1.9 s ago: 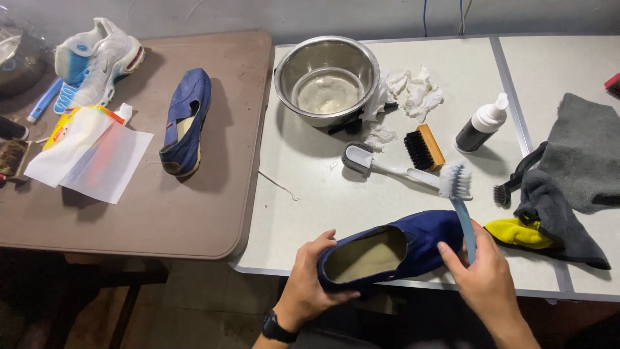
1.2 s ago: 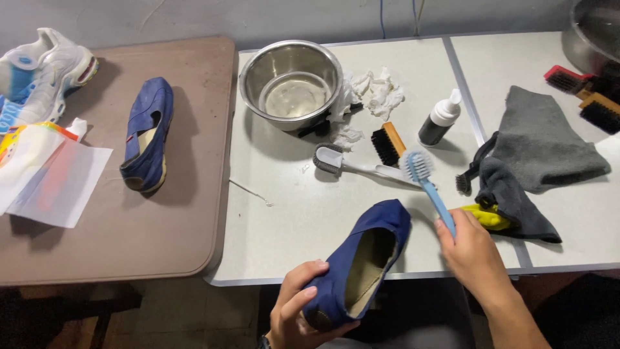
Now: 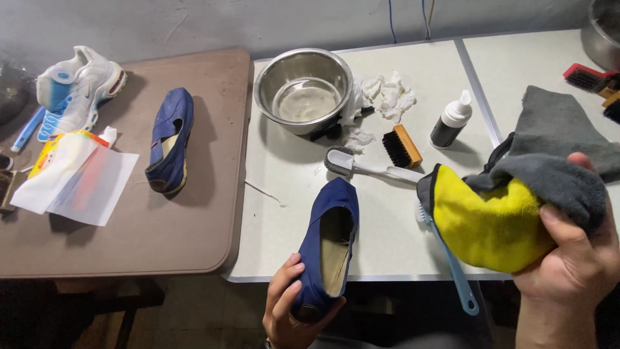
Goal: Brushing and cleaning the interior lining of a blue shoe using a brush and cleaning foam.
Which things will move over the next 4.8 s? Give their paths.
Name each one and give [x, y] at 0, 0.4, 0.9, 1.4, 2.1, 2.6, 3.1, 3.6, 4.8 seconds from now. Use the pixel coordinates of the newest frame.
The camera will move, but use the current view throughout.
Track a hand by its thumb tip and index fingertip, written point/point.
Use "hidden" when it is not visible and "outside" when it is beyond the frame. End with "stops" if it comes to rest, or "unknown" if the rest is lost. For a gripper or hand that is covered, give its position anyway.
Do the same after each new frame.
navy blue slip-on shoe: [327, 250] [335, 249] [337, 247] [343, 253] [338, 254] [334, 255] [330, 254] [327, 253] [325, 243]
yellow and gray microfiber cloth: [509, 208] [364, 243] [372, 244] [378, 242] [365, 241] [369, 239] [363, 232] [353, 235] [346, 237]
left hand: [344, 300]/[299, 286] [355, 313]/[326, 295] [347, 323]/[338, 311] [352, 337]/[348, 322] [360, 336]/[351, 327] [365, 332]/[349, 330] [364, 319]/[338, 324] [352, 302]/[309, 273] [332, 299]/[294, 259]
right hand: [547, 212]/[575, 159] [329, 257]/[331, 268] [327, 244]/[340, 249] [363, 300]/[355, 303] [322, 245]/[330, 247] [324, 243]/[332, 256] [328, 250]/[328, 257] [350, 268]/[348, 273] [339, 276]/[340, 282]

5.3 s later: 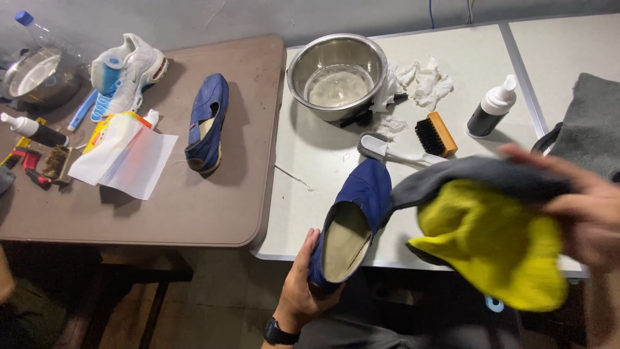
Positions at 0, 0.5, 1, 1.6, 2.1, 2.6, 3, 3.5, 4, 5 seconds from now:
navy blue slip-on shoe: [351, 223] [360, 222] [363, 225] [383, 225] [392, 239] [403, 239] [401, 235] [403, 239] [392, 240] [380, 251]
light blue scrub brush: [494, 301] [494, 301] [497, 225] [400, 203] [415, 230] [425, 162] [401, 170] [426, 189] stops
yellow and gray microfiber cloth: [489, 225] [577, 214] [560, 210] stops
black foam bottle with white pump: [491, 109] [491, 109] [491, 109] [491, 109] [491, 109] [491, 109] [491, 109] [496, 106] [397, 200] [363, 223]
left hand: [343, 283]/[312, 238] [350, 284]/[333, 254] [348, 289]/[329, 283] [332, 260]/[324, 245] [324, 250]/[326, 242] [349, 242]/[334, 224] [352, 248]/[333, 228] [346, 245]/[329, 228] [350, 246]/[330, 229] [351, 248]/[333, 228]
right hand: [533, 232]/[480, 181] [572, 222]/[580, 194] [497, 244]/[502, 237] [400, 222]/[408, 213] [395, 245]/[409, 238] [439, 177]/[424, 168] [415, 177]/[413, 179] [465, 118]/[530, 71] [391, 223]/[375, 184] [356, 242]/[337, 209]

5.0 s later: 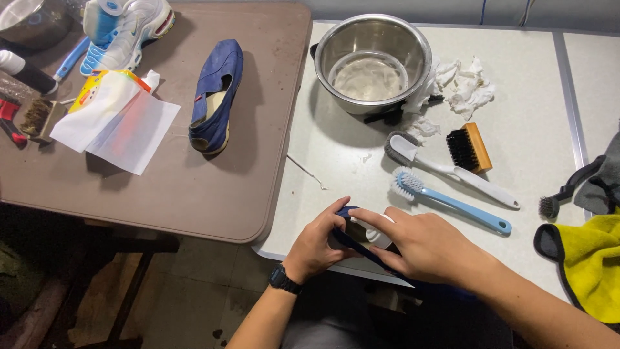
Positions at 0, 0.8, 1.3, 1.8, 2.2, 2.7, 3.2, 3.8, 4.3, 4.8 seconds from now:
navy blue slip-on shoe: [392, 264] [421, 254] [422, 254] [418, 252] [420, 253] [409, 254] [408, 252] [415, 253] [417, 251] [419, 250]
black foam bottle with white pump: [380, 233] [546, 133] [583, 120] stops
white long-handled brush with gray head: [451, 171] [451, 171] [451, 171] [446, 172] [456, 207] [427, 247] [430, 250] [464, 250] [443, 256] [431, 256]
left hand: [360, 256]/[344, 232] [361, 256]/[348, 223] [362, 257]/[350, 218] [361, 256]/[350, 218] [359, 257]/[349, 217] [361, 259]/[348, 201] [360, 257]/[353, 207] [360, 255]/[352, 205] [361, 251]/[370, 226] [359, 251]/[367, 228]
right hand: [370, 252]/[353, 214] [531, 126]/[589, 80] [559, 116]/[616, 97] [455, 183]/[460, 165] [478, 220]/[466, 198] [430, 258]/[431, 241] [438, 261]/[435, 241] [491, 256]/[470, 249] [465, 257]/[443, 254] [450, 258]/[431, 255]

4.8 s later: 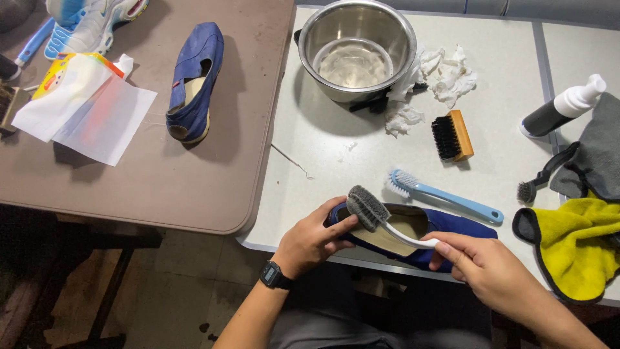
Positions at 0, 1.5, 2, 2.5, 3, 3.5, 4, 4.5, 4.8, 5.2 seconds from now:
black foam bottle with white pump: [562, 108] [562, 108] [562, 108] [562, 108] [562, 108] [562, 108] [562, 108] [562, 108] [563, 104] [404, 220]
white long-handled brush with gray head: [420, 242] [440, 238] [447, 233] [421, 234] [423, 231] [468, 226] [484, 177] [485, 187] stops
left hand: [349, 240]/[357, 217] [350, 244]/[342, 193] [350, 242]/[345, 197] [351, 244]/[346, 199] [351, 247]/[348, 200] [353, 249]/[349, 198] stops
right hand: [438, 244]/[420, 241] [424, 241]/[443, 242] [432, 238]/[443, 233] [408, 237]/[428, 243] [406, 235]/[422, 243] [478, 232]/[481, 229] [491, 185]/[489, 183] [555, 110]/outside [546, 110]/[614, 59] [394, 235]/[377, 204]

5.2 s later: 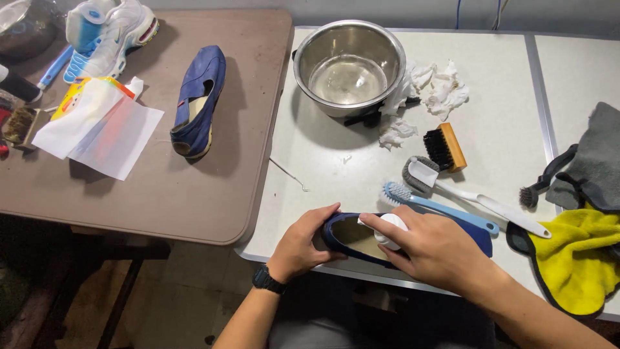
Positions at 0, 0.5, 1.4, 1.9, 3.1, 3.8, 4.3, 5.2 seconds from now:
black foam bottle with white pump: [391, 231] [382, 239] [381, 234] [537, 118] stops
white long-handled brush with gray head: [475, 198] [475, 198] [475, 198] [475, 198] [382, 74] [409, 61] [418, 124] [423, 247]
right hand: [382, 246]/[364, 215] [372, 254]/[357, 225] [371, 252]/[358, 219] [528, 114]/[579, 86] [376, 63]/[391, 85] [400, 52]/[427, 68] [426, 120]/[445, 137] [405, 247]/[431, 253]

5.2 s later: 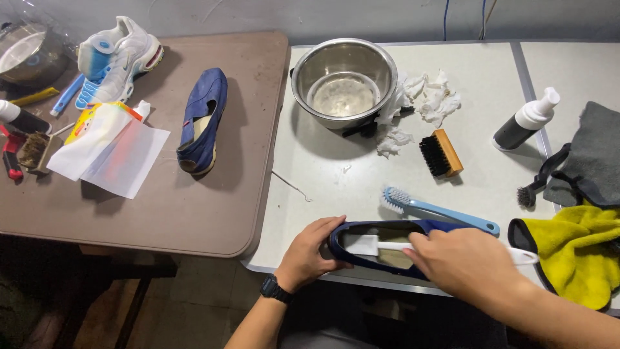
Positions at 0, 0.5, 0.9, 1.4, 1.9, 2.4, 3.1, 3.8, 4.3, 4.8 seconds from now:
navy blue slip-on shoe: [402, 249] [405, 250] [407, 248] [410, 250] [410, 245] [409, 244] [415, 239] [405, 245] [414, 245] [406, 242]
white long-handled brush with gray head: [424, 248] [430, 249] [433, 254] [440, 253] [437, 251] [416, 254] [414, 248] [423, 227] [455, 245] [436, 248]
left hand: [351, 268]/[345, 216] [352, 268]/[347, 217] [359, 268]/[354, 224] [360, 269]/[354, 222] [361, 267]/[355, 221] [359, 265]/[356, 219] [360, 266]/[358, 223] [365, 266]/[358, 217] [368, 273]/[361, 213] [366, 249]/[357, 210]
right hand: [407, 250]/[432, 255] [406, 250]/[433, 252] [412, 256]/[439, 256] [419, 255]/[447, 258] [415, 254]/[444, 258] [394, 251]/[423, 261] [393, 249]/[403, 263] [399, 234]/[427, 239] [432, 245]/[465, 254] [416, 249]/[443, 259]

